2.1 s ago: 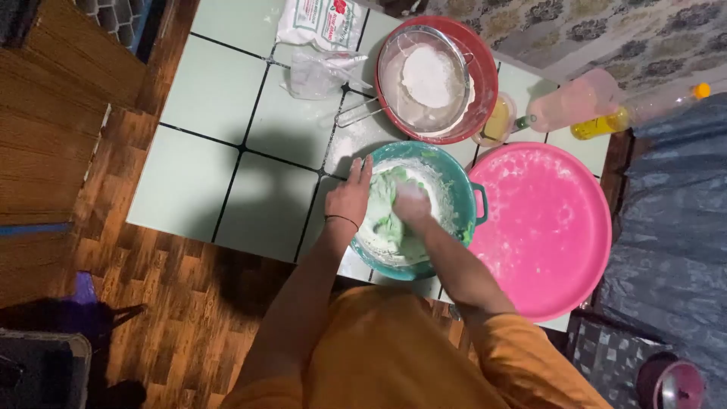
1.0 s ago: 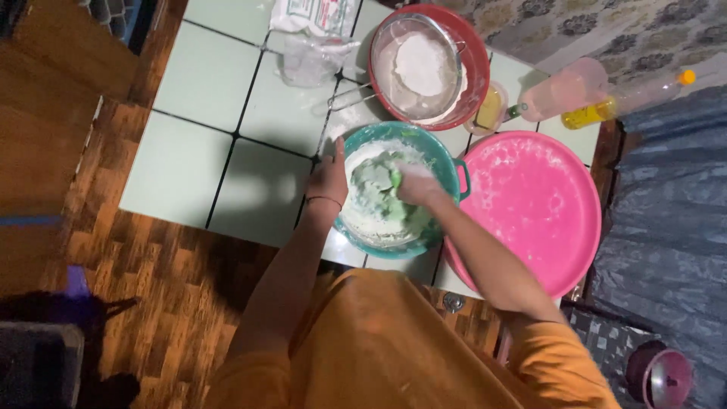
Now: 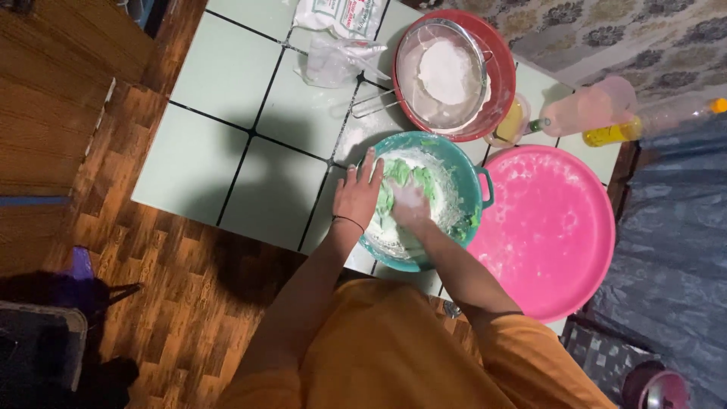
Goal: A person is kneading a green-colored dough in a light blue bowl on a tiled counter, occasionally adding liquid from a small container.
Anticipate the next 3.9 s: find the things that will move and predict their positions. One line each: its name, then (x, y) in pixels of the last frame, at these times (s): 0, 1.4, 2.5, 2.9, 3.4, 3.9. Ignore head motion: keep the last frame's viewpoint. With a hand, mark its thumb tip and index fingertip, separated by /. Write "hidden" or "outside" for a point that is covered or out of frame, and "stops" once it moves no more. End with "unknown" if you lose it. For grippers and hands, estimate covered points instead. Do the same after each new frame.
green dough: (403, 187) (394, 188) (394, 203) (414, 183) (414, 189) (399, 181)
left hand: (365, 187)/(379, 160) (361, 188)/(359, 157) stops
right hand: (393, 208)/(385, 180) (409, 192)/(409, 175) (399, 195)/(380, 188) (421, 207)/(425, 184) (403, 225)/(407, 207) (416, 192)/(414, 173)

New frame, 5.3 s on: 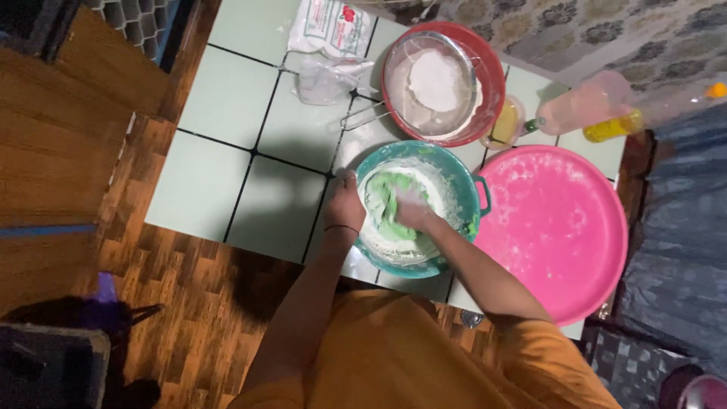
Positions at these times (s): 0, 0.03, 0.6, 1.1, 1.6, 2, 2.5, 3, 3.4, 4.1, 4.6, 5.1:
green dough: (395, 204) (394, 206) (413, 195) (414, 221) (441, 203) (417, 211) (409, 203) (402, 203) (394, 202) (395, 195) (404, 219) (416, 193)
right hand: (392, 198)/(400, 200) (398, 210)/(403, 211) (360, 196)/(371, 186) (430, 254)/(432, 250) (483, 236)/(467, 234) (456, 234)/(456, 230) (423, 242)/(408, 204) (423, 215)/(407, 195) (397, 234)/(397, 206) (410, 186)/(399, 179) (429, 255)/(416, 244) (397, 214)/(389, 189)

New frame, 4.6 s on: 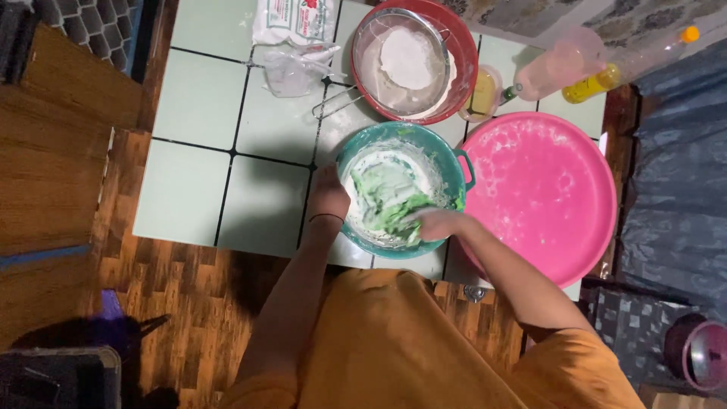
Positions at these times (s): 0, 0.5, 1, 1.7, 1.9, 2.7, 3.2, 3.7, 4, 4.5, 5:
green dough: (390, 201) (402, 174) (385, 177) (389, 193) (400, 197) (389, 174) (388, 188) (386, 178) (383, 183) (395, 161) (392, 174)
right hand: (418, 234)/(405, 225) (385, 197)/(374, 173) (372, 165)/(361, 160) (404, 221)/(415, 226) (412, 193)/(427, 191) (364, 171)/(360, 165) (409, 211)/(409, 191) (376, 197)/(367, 176) (384, 173)/(373, 160) (406, 184)/(403, 158) (410, 164)/(416, 170)

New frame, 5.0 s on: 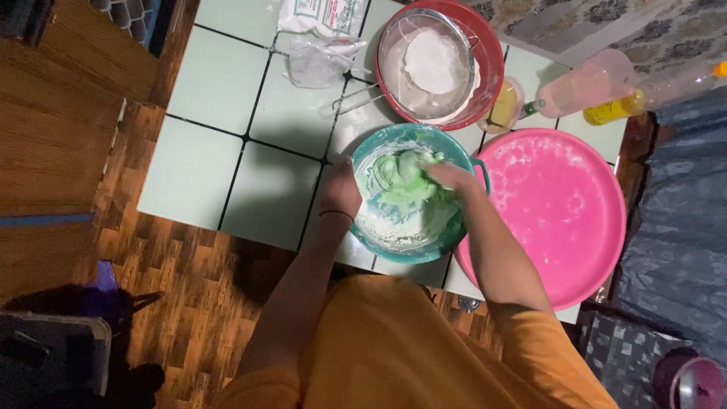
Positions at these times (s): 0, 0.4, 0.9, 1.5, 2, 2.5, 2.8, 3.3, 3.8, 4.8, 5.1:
green dough: (404, 177) (401, 174) (402, 172) (402, 197) (401, 174) (408, 171) (399, 194) (400, 171) (389, 178) (395, 178) (396, 177)
right hand: (424, 169)/(428, 175) (399, 183)/(417, 174) (413, 180)/(413, 160) (411, 183)/(419, 184) (389, 184)/(383, 163) (421, 192)/(423, 163) (419, 216)/(421, 210) (390, 185)/(393, 158) (402, 175)/(400, 153) (390, 189)/(375, 174) (385, 178)/(371, 168)

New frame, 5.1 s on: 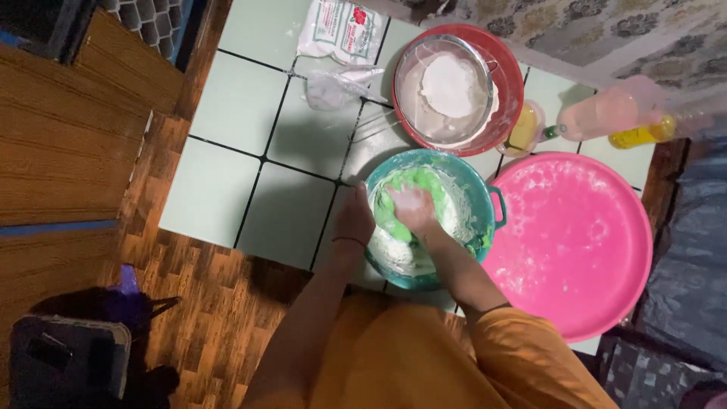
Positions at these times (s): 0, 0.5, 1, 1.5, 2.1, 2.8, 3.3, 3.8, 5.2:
green dough: (409, 199) (416, 213) (417, 198) (411, 197) (407, 225) (414, 199) (411, 208) (419, 226) (428, 205)
right hand: (398, 200)/(384, 190) (419, 249)/(422, 227) (400, 204)/(410, 199) (399, 199)/(385, 192) (420, 269)/(417, 259) (396, 216)/(390, 194) (416, 190)/(413, 182) (436, 230)/(442, 220) (441, 236)/(422, 216)

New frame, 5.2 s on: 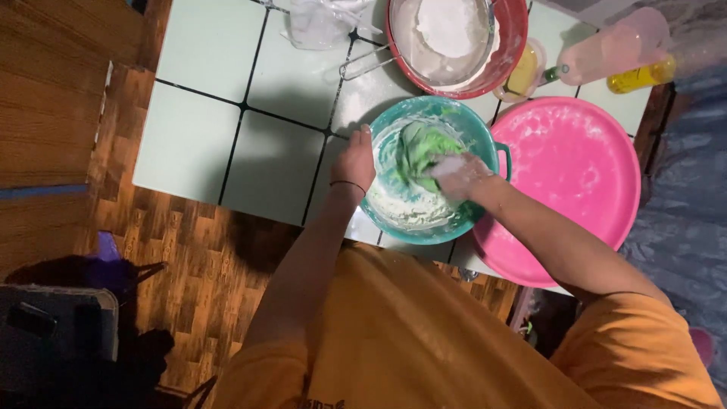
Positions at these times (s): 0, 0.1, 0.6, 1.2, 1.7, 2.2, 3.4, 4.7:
green dough: (425, 155) (430, 156) (421, 187) (426, 172) (431, 161) (414, 176) stops
right hand: (438, 186)/(419, 167) (440, 189)/(420, 166) (397, 215)/(409, 193) (443, 190)/(447, 177) (479, 184)/(475, 173) (419, 188)/(431, 170) (417, 206)/(424, 182) (435, 187)/(441, 186)

